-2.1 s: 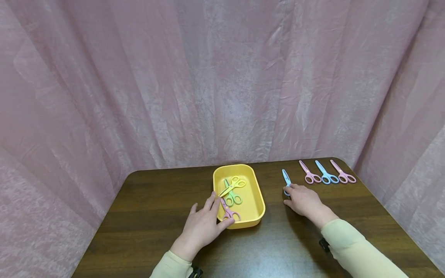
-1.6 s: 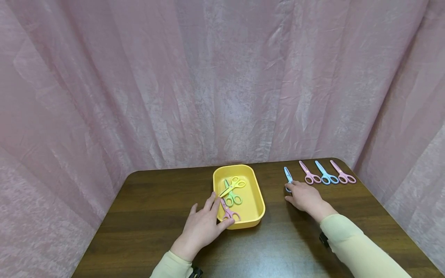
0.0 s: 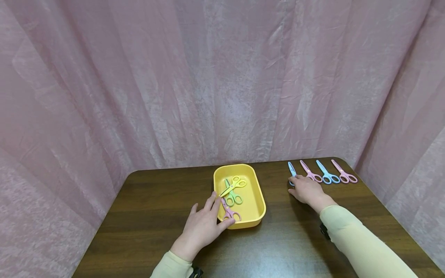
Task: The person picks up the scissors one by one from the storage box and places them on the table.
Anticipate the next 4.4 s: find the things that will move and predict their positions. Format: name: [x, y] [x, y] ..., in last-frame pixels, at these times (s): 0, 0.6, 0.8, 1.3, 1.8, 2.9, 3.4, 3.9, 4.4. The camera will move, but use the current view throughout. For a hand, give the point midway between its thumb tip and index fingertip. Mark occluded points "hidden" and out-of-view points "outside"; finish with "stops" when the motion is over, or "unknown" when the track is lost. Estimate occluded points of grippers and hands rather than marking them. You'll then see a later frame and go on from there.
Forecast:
right hand: [287, 185] [287, 185] [287, 185] [287, 185] [287, 185] [277, 193] [265, 194] [254, 197] [246, 198]

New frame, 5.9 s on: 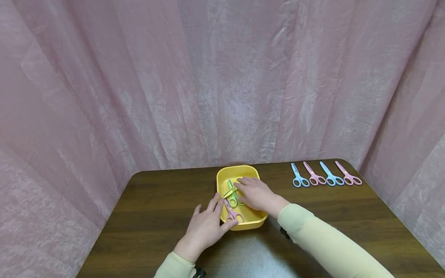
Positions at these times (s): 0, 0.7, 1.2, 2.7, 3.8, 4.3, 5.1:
yellow scissors: [234, 189] [233, 190] [234, 191] [237, 196] [238, 191] [241, 184] [260, 185]
right hand: [234, 191] [231, 192] [232, 193] [238, 195] [239, 191] [242, 185] [260, 186]

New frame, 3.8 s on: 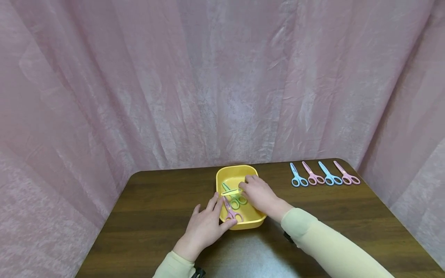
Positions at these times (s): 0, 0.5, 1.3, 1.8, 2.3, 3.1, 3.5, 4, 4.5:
yellow scissors: [237, 191] [240, 184] [259, 185] [274, 189] [286, 195] [291, 205] [293, 206] stops
right hand: [238, 191] [242, 185] [259, 185] [274, 192] [286, 198] [291, 208] [294, 211] stops

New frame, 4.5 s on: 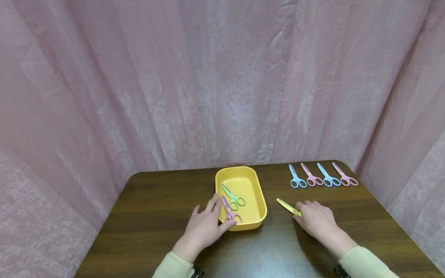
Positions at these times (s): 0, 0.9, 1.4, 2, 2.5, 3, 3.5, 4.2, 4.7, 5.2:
yellow scissors: [292, 210] [293, 210] [292, 210] [291, 209] [290, 208] [286, 206] [283, 204] [278, 199] [275, 196] [275, 194]
right hand: [293, 215] [286, 219] [285, 220] [287, 223] [285, 221] [280, 218] [279, 217] [273, 211] [272, 207] [270, 204]

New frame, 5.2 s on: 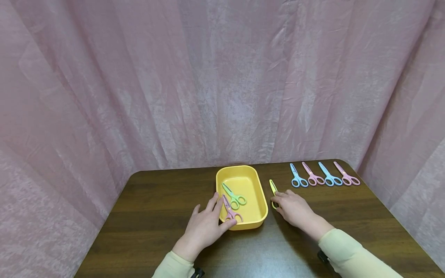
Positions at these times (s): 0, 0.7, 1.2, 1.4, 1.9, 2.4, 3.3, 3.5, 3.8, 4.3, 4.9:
yellow scissors: [276, 193] [275, 189] [275, 186] [275, 185] [277, 182] [278, 178] stops
right hand: [271, 204] [270, 200] [270, 196] [270, 195] [271, 191] [272, 187] [274, 185] stops

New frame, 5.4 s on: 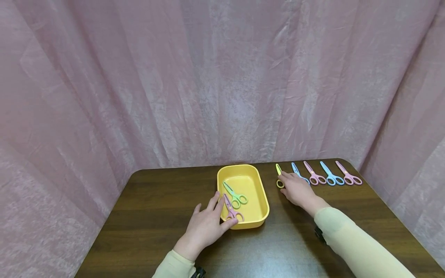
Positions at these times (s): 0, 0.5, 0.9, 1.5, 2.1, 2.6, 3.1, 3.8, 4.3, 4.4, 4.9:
right hand: [277, 183] [279, 186] [277, 188] [272, 193] [266, 199] [262, 197] [254, 200] [246, 202] [240, 201] [239, 201] [236, 202]

